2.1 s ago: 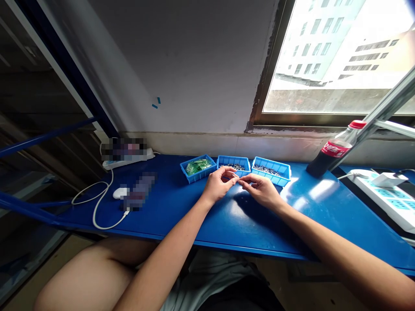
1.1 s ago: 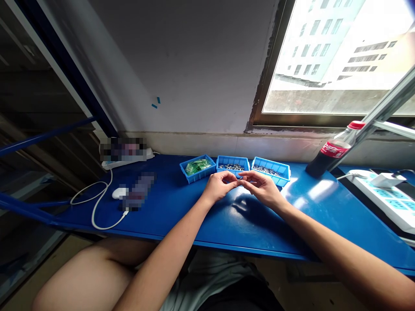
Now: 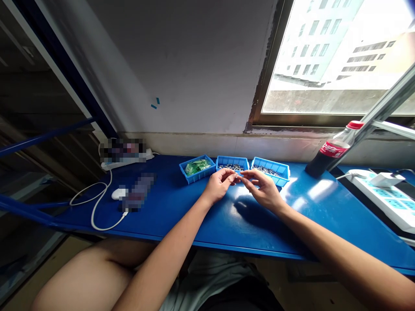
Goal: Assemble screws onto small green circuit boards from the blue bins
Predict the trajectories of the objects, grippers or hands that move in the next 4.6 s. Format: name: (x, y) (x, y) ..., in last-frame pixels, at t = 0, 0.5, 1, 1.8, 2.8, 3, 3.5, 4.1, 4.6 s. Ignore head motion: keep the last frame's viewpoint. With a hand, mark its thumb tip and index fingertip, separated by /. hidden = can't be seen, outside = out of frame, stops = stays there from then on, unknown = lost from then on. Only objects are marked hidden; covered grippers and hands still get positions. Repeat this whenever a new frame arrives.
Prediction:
small metal screw: (238, 176) (239, 180) (238, 179) (230, 185) (230, 178) (232, 178) (238, 181) stops
left hand: (239, 176)/(237, 177) (240, 181)/(236, 177) (239, 182)/(238, 181) (235, 175)/(231, 176) (230, 172)/(230, 175) (231, 173)/(231, 176) (237, 185)/(242, 184) (236, 177)/(239, 180) (239, 183)/(239, 185)
right hand: (243, 182)/(240, 177) (241, 183)/(240, 183) (239, 183)/(238, 185) (238, 183)/(238, 184) (247, 186)/(238, 183) (244, 186)/(238, 179) (241, 186)/(239, 179) (240, 186)/(239, 184) (240, 181)/(239, 183)

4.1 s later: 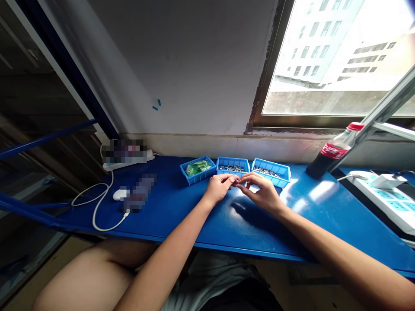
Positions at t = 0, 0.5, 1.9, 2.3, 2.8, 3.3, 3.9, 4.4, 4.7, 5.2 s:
small metal screw: (236, 181) (238, 181) (237, 181) (238, 179) (244, 181) (247, 173) (238, 182) stops
left hand: (237, 178)/(240, 181) (240, 184)/(240, 186) (241, 181)/(233, 181) (240, 178)/(240, 177) (244, 185)/(245, 181) (228, 182)/(231, 177) (232, 185)/(237, 184) (240, 186)/(240, 179) (242, 182)/(241, 183) (242, 179)/(246, 189)
right hand: (241, 187)/(240, 185) (241, 182)/(240, 184) (239, 187)/(235, 187) (241, 185)/(235, 182) (243, 185)/(240, 185) (255, 169)/(251, 172) (242, 185)/(239, 183) (242, 188)/(242, 187) (244, 184)/(244, 179) (242, 185)/(241, 183)

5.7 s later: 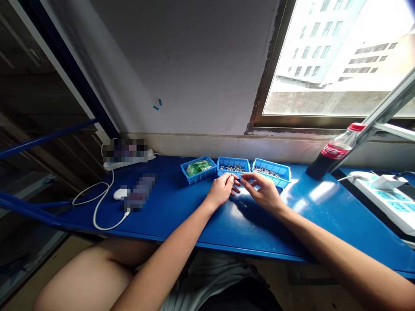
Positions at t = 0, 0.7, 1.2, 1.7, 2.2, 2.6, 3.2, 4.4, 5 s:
small metal screw: (236, 177) (238, 182) (237, 182) (238, 181) (240, 180) (237, 182) (241, 180) (245, 177) (239, 179)
left hand: (236, 177)/(240, 180) (239, 181)/(237, 174) (239, 181)/(236, 181) (241, 181)/(238, 180) (241, 181)/(243, 178) (241, 180)/(236, 180) (243, 182)/(242, 180) (219, 181)/(226, 179) (230, 185)/(237, 185)
right hand: (242, 182)/(240, 178) (239, 186)/(236, 187) (239, 187)/(234, 186) (239, 187)/(234, 186) (241, 183)/(238, 185) (238, 188)/(236, 185) (241, 184)/(237, 187) (250, 171)/(244, 178) (242, 181)/(240, 182)

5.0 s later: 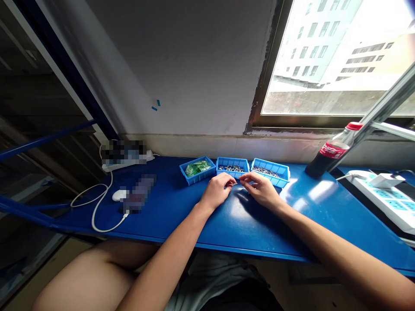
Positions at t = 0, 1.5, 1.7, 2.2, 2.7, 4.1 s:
left hand: (230, 185)/(236, 185) (237, 183)/(236, 171) (238, 182)/(239, 180) (239, 184)/(234, 185) (238, 180)/(238, 183) (240, 182)/(237, 182)

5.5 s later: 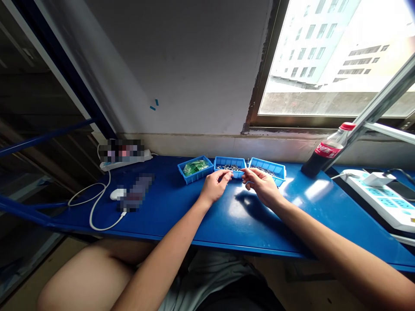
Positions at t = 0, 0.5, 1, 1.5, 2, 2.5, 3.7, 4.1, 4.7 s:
blue plastic bin: (267, 172) (266, 172) (270, 173) (264, 184) (237, 179) (223, 175) hidden (272, 171) (266, 176)
pile of metal screws: (267, 173) (260, 170) (268, 174) (260, 187) hidden hidden (225, 194) (226, 193) (230, 193)
left hand: (230, 174)/(233, 173) (209, 169)/(214, 167) (210, 172)/(215, 167) (228, 185)/(230, 173) (234, 207)/(230, 172) (232, 205)/(233, 179) (235, 216)/(237, 184) (237, 207)/(238, 185) (243, 205)/(242, 184)
right hand: (247, 170)/(242, 173) (256, 169)/(258, 161) (275, 181)/(273, 161) (270, 194)/(261, 159) (234, 190)/(233, 146) (218, 185)/(228, 156) unknown

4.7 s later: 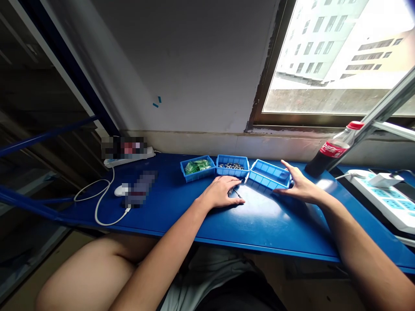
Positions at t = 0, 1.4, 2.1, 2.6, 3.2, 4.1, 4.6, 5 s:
blue plastic bin: (270, 175) (273, 190) stops
blue plastic bin: (232, 166) (232, 164) (258, 172) (266, 190) (263, 186) (259, 181) (257, 181) (252, 181)
left hand: (246, 204)/(245, 183) (235, 193)/(235, 193) (233, 193)/(235, 192) (236, 195)/(231, 195) (233, 195)/(239, 179) (237, 196)/(239, 188) (238, 198)/(239, 178) (242, 206)/(240, 178)
right hand: (276, 189)/(281, 160) (237, 172)/(232, 150) (266, 185)/(257, 152) (276, 203)/(264, 171) (272, 198)/(260, 164) (265, 191)/(255, 155) (263, 191)/(252, 153) (256, 190)/(242, 153)

